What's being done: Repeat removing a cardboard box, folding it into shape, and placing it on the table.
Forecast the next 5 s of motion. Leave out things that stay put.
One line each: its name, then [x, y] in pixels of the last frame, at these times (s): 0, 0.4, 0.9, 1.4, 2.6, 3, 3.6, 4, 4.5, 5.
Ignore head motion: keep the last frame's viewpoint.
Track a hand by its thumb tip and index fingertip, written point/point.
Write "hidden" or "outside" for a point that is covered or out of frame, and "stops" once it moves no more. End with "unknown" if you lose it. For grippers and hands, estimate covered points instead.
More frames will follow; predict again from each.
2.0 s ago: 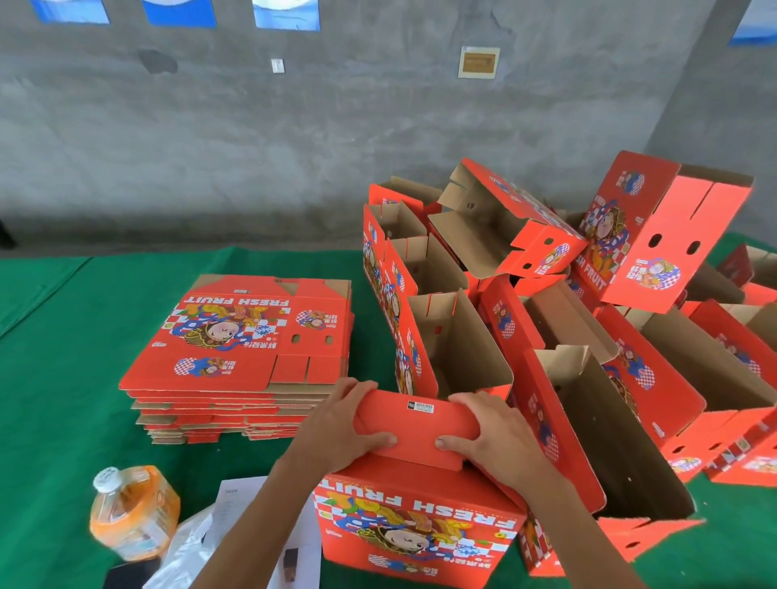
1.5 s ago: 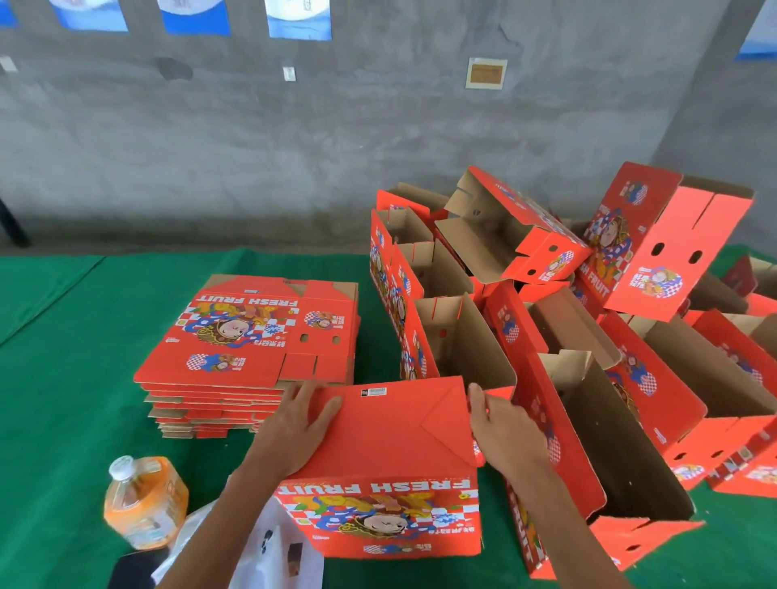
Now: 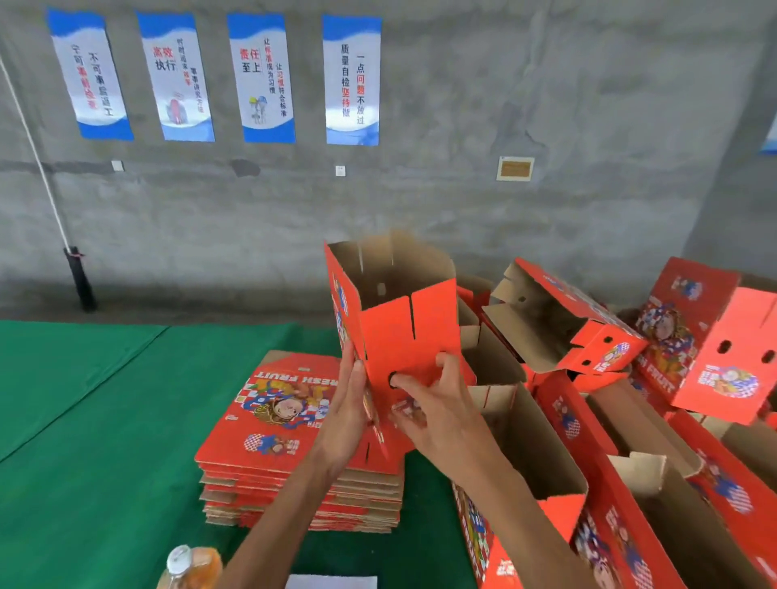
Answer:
red fruit cardboard box: [395, 340] [503, 283] [500, 283] [483, 290] [456, 326] stops
red fruit cardboard box: [282, 407] [282, 407] [282, 407] [282, 407] [311, 412] [313, 420] [264, 311] [305, 449] [402, 539] outside
left hand: [362, 358]/[356, 331] [481, 290]/[471, 274] [492, 318]/[472, 290] [473, 325]/[452, 293] [310, 447]/[257, 429] [302, 459]/[269, 444] [272, 366]/[279, 327] [168, 477]/[190, 432] [298, 533]/[304, 503] [344, 560]/[366, 527]
right hand: [391, 411]/[392, 378] [493, 352]/[495, 328] [497, 339]/[493, 324] [492, 340]/[491, 328] [379, 449]/[391, 456] [378, 443]/[381, 458] [243, 442]/[237, 431] [433, 442]/[425, 454] [561, 521]/[517, 514] [604, 558]/[564, 578]

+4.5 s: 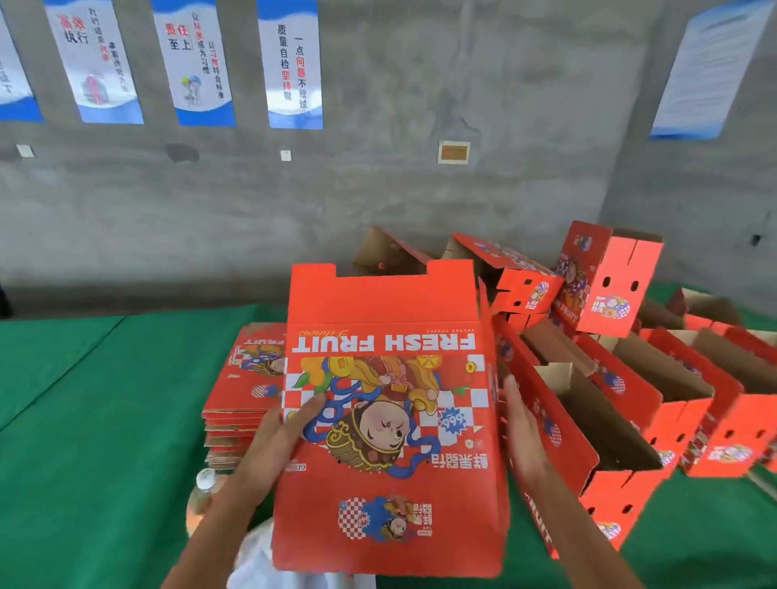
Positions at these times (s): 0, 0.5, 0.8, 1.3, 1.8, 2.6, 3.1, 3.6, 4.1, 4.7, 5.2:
red fruit cardboard box: [391, 419] [440, 451] [454, 460] [468, 472] [466, 472] [461, 468] [461, 479] [461, 492] [459, 497] [453, 494] [387, 478]
left hand: [326, 400]/[319, 398] [355, 427]/[363, 419] [374, 432]/[374, 419] [422, 433]/[422, 399] [421, 419]/[402, 392] [426, 378]/[441, 380] [420, 402]/[435, 380] [414, 399]/[429, 401] [447, 442]/[439, 411] [419, 419]/[408, 409] [320, 430]/[313, 444]
right hand: [495, 378]/[469, 382] [521, 393]/[499, 415] [548, 395]/[513, 410] [534, 400]/[545, 391] [542, 427]/[543, 382] [507, 399]/[492, 377] [515, 404]/[505, 383] [502, 421]/[489, 410] [483, 449]/[486, 418] [533, 408]/[518, 429] [444, 410]/[461, 469]

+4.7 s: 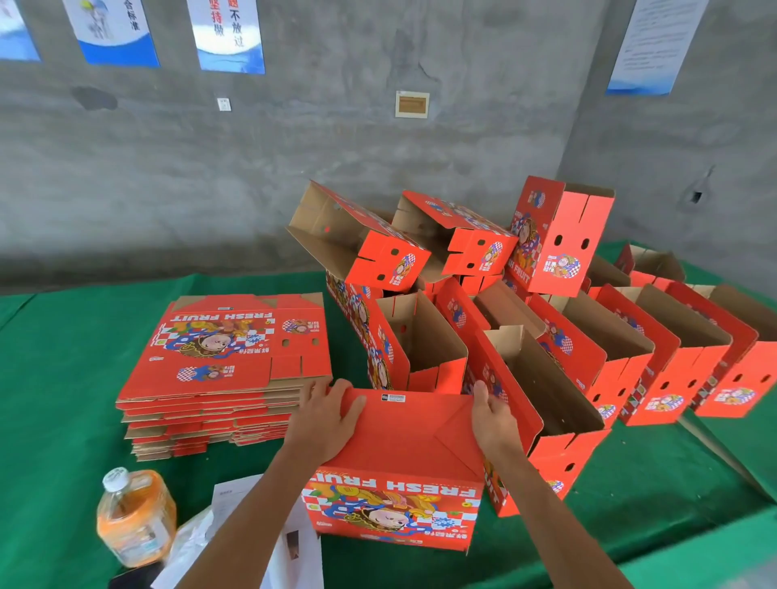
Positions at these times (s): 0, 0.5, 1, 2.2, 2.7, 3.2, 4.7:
red fruit cardboard box: [398, 470] [338, 455] [313, 349] [508, 275] [528, 272] stops
red fruit cardboard box: [233, 346] [233, 346] [233, 346] [233, 346] [233, 346] [232, 333] [160, 264]
left hand: [360, 396]/[350, 385] [246, 416]/[241, 431] [221, 385]/[231, 392] [523, 288]/[506, 259] [304, 360]/[294, 341] [162, 392]/[120, 394] [101, 259]/[119, 231]
right hand: [479, 378]/[466, 399] [385, 386]/[405, 445] [291, 386]/[290, 332] [527, 306]/[525, 290] [362, 341]/[361, 326] [310, 376]/[319, 380] [237, 306]/[237, 309]

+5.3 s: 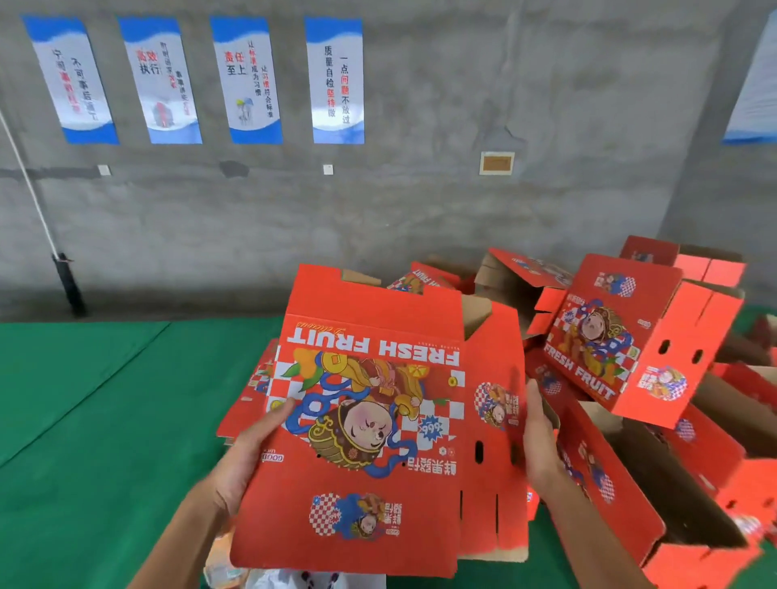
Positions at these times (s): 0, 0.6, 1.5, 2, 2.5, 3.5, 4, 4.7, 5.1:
red fruit cardboard box: [382, 419] [472, 489] [487, 548] [489, 558] [484, 555] [483, 562] [478, 561] [411, 571] [373, 461]
left hand: [310, 396]/[319, 403] [392, 473]/[374, 445] [432, 488]/[403, 457] [438, 502]/[453, 452] [438, 502]/[452, 441] [431, 466]/[452, 468] [461, 486]/[430, 445] [352, 505]/[314, 497] [274, 507]/[271, 516]
right hand: [526, 379]/[491, 391] [583, 422]/[548, 424] [614, 473]/[604, 458] [569, 503]/[563, 459] [561, 504]/[564, 458] [545, 504]/[527, 486] [520, 490]/[570, 472] [488, 494]/[523, 569] [445, 427]/[437, 416]

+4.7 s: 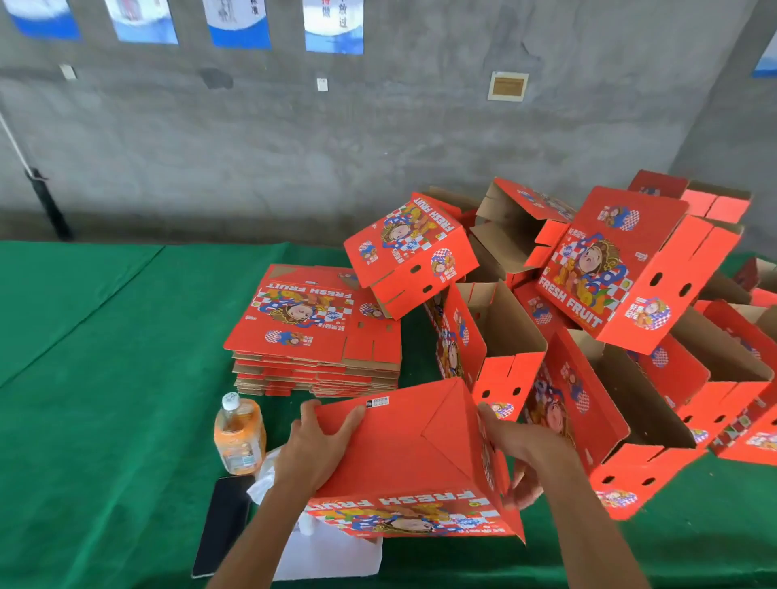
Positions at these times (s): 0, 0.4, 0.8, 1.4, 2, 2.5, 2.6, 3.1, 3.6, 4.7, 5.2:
red fruit cardboard box: [407, 461] [376, 372] [390, 325] [539, 234] [512, 262] [490, 272] stops
red fruit cardboard box: [318, 316] [318, 316] [318, 316] [318, 316] [318, 316] [318, 316] [318, 316] [315, 308] [294, 323] [242, 218] [307, 324]
left hand: [358, 406]/[323, 401] [288, 405]/[285, 413] [313, 348]/[313, 347] [507, 230]/[488, 213] [484, 273]/[477, 260] [424, 258]/[431, 257] [410, 275]/[411, 277] [264, 334]/[233, 333] [196, 327]/[181, 344] [176, 204]/[180, 191] [208, 314]/[227, 319]
right hand: [480, 401]/[503, 461] [450, 338]/[440, 331] [456, 346]/[464, 311] [501, 317]/[515, 300] [514, 316]/[519, 306] [442, 318]/[446, 309] [423, 329]/[426, 320] [383, 351]/[396, 351] [370, 339]/[368, 345] [348, 230]/[358, 226] [456, 268]/[440, 270]

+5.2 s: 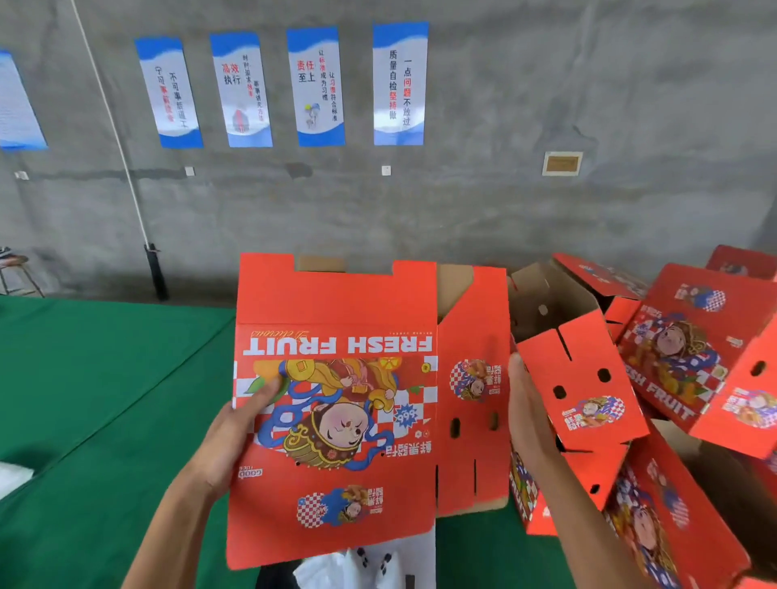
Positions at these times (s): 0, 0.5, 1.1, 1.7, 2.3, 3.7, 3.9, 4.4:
red fruit cardboard box: [370, 401] [459, 496] [539, 556] [555, 561] [553, 571] [545, 579] [542, 580] [515, 563]
left hand: [284, 386]/[296, 389] [374, 451]/[374, 433] [459, 456]/[446, 418] [513, 477]/[469, 427] [503, 467]/[503, 464] [526, 511]/[493, 448] [525, 509]/[492, 452] [483, 477]/[429, 451]
right hand: [518, 351]/[499, 349] [539, 461]/[531, 430] [648, 487]/[641, 470] [681, 536]/[689, 506] [623, 511]/[633, 470] [578, 524]/[609, 476] [582, 520]/[636, 482] [608, 536]/outside

